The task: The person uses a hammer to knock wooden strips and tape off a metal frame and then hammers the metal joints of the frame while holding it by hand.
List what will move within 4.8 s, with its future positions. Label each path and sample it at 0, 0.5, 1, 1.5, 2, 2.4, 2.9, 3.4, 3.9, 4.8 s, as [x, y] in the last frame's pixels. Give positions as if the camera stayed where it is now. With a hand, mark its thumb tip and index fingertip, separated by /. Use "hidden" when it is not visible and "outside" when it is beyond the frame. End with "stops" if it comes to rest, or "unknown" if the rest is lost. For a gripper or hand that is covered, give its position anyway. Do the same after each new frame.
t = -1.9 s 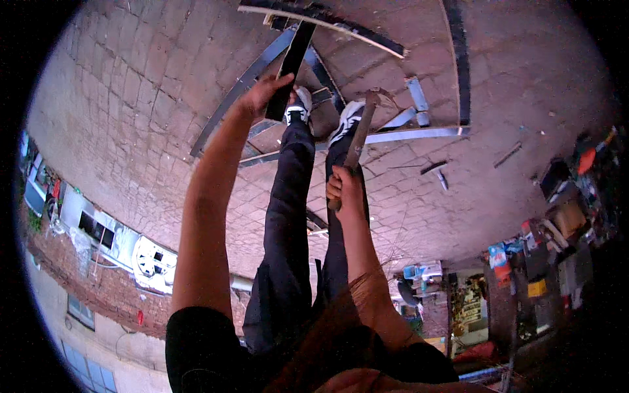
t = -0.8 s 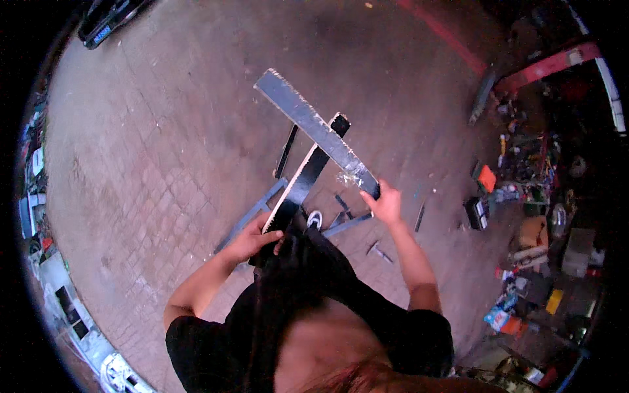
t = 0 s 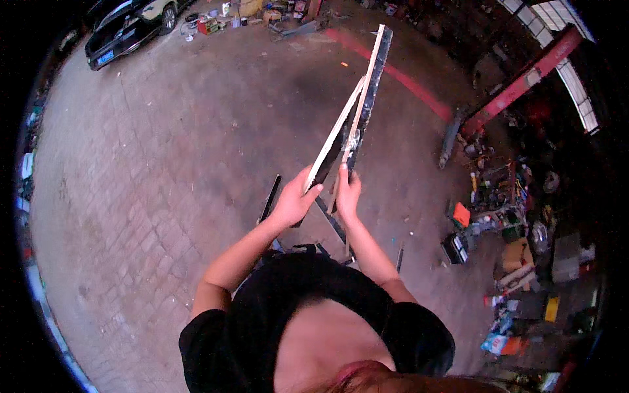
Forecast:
joined pair of black wooden strips: [352, 120] [355, 112] [350, 121] [368, 164] [380, 221] [344, 234] [268, 221] [248, 191] stops
left hand: [319, 187]/[316, 167] [318, 182]/[317, 163] [317, 183]/[314, 168] [328, 215]/[328, 180] [337, 247]/[329, 230] [328, 251]/[315, 245] [275, 238]/[261, 242] [249, 257]/[244, 261] [245, 254]/[246, 257] [350, 293]/[350, 293]
right hand: [344, 165]/[340, 179] [338, 158]/[325, 167] [339, 159]/[330, 170] [328, 192]/[326, 185] [349, 226]/[332, 214] [327, 233]/[321, 237] [321, 253]/[319, 258] [344, 316]/[341, 321] [358, 300]/[356, 304] [360, 265]/[362, 265]

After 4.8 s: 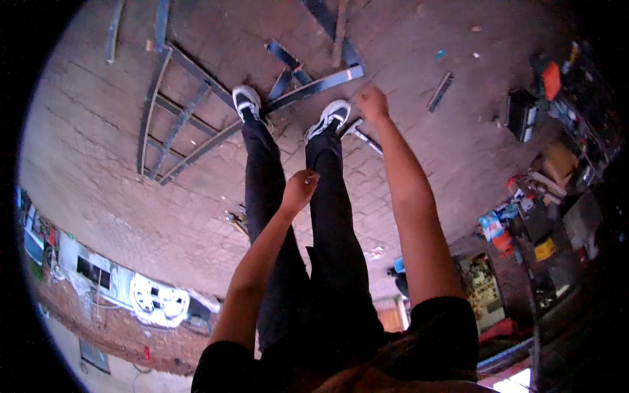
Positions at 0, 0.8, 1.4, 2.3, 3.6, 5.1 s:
long black wooden strip: [324, 18] [324, 18] [324, 18] [382, 13] [312, 60] [358, 31]
left hand: [314, 178]/[315, 175] [324, 153]/[324, 146] [320, 149]/[319, 144] [319, 148]/[318, 142] [224, 175]/[225, 169] [230, 142]/[202, 116]
right hand: [356, 97]/[360, 95] [375, 52]/[397, 50] [362, 51]/[376, 44] [394, 41]/[411, 30] [377, 86]/[379, 84] [437, 147]/[435, 148]

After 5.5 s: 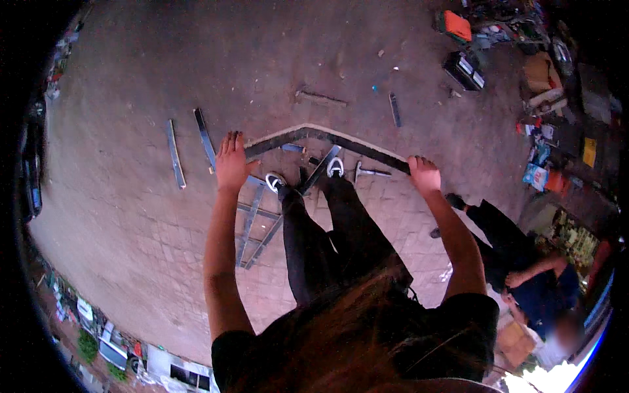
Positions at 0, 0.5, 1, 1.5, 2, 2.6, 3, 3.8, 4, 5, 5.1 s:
long black wooden strip: [314, 133] [309, 144] [313, 157] [214, 174] [196, 188] stops
black wooden strip with short stub: [320, 168] [320, 168] [320, 168] [320, 168] [320, 168] [320, 168] [320, 168] [316, 172] [316, 175] [302, 219] [298, 222]
left hand: [253, 162]/[239, 137] [289, 168]/[279, 172] [317, 182]/[320, 186] [216, 209]/[214, 210] [240, 252]/[244, 251] [277, 268]/[279, 264] [289, 269]/[292, 267] [335, 212]/[334, 208] [337, 202]/[337, 199] [294, 231]/[293, 229] [287, 239]/[287, 237]
right hand: [409, 174]/[411, 163] [370, 196]/[381, 179] [330, 204]/[331, 193] [233, 227]/[246, 199] [377, 205]/[381, 203] [363, 206]/[364, 204] [376, 211]/[379, 210] [339, 149]/[335, 142] [340, 151]/[334, 143] [304, 232]/[311, 232] [295, 227]/[299, 231]

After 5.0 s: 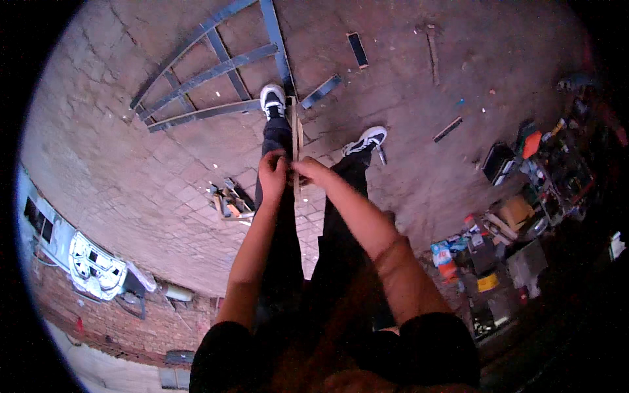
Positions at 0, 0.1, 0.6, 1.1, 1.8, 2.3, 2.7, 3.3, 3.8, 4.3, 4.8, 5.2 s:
black wooden strip with short stub: [297, 145] [288, 148] [276, 152] [290, 164] [320, 153] [352, 259] [385, 389] outside outside outside outside outside
left hand: [280, 158]/[280, 154] [263, 162]/[264, 158] [234, 183]/[239, 181] [236, 199]/[239, 197] [246, 187]/[247, 187] [310, 246]/[322, 229] [331, 342]/[345, 340] outside outside outside outside [392, 387]/[401, 390]
right hand: [288, 168]/[295, 173] [283, 151]/[282, 160] [268, 140]/[266, 145] [273, 150]/[269, 159] [320, 186]/[328, 182] [323, 252]/[335, 247] [335, 333]/[355, 325] [343, 367]/[366, 361] [355, 371]/[374, 366] [374, 391]/[391, 385] [392, 362]/[409, 358] outside/[453, 384]

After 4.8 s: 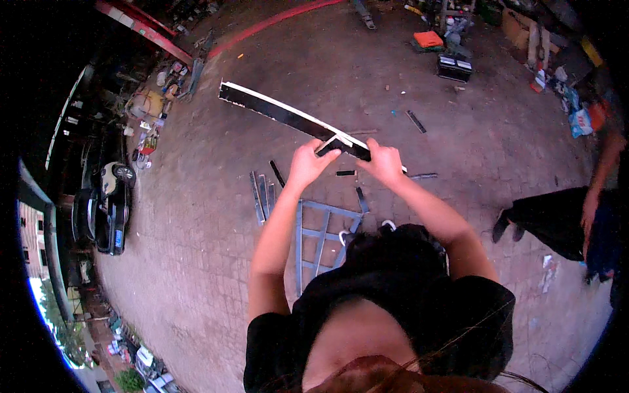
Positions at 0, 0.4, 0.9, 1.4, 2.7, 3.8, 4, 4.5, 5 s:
black wooden strip with short stub: [300, 120] [315, 110] [369, 131] [350, 136] [310, 180] [243, 213] stops
left hand: [337, 152]/[324, 152] [336, 158]/[326, 153] [367, 164]/[357, 163] [368, 171]/[357, 172] [302, 225]/[293, 226] [297, 270]/[300, 271] [297, 248]/[301, 251] [331, 290]/[335, 290] [360, 303]/[362, 305]
right hand: [360, 161]/[371, 149] [344, 128]/[346, 111] [355, 94]/[355, 103] [325, 118]/[332, 125] [343, 158]/[347, 161] [404, 221]/[410, 223] [400, 217]/[406, 218] [419, 217]/[424, 220] [384, 195]/[388, 197]

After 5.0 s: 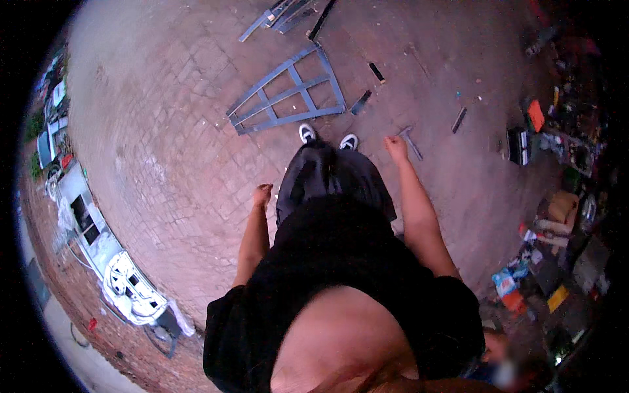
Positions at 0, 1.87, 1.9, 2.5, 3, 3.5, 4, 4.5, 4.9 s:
curved dark lattice frame: [290, 93] [300, 108] [299, 106] [282, 107] [284, 104] [307, 104] [301, 97] [284, 92] [283, 91]
left hand: [271, 184]/[270, 186] [327, 137]/[330, 138] [323, 138]/[327, 139] [292, 131]/[297, 134] [293, 115]/[294, 114] [287, 97]/[293, 100] [283, 85]/[290, 91] [283, 81]/[291, 84] [282, 83]/[287, 90]
right hand: [384, 138]/[384, 142] [327, 126]/[326, 122] [325, 127]/[324, 123] [297, 138]/[300, 132] [285, 116]/[283, 106] [262, 104]/[263, 103] [290, 82]/[292, 84] [317, 79]/[305, 83] [316, 83]/[306, 86]

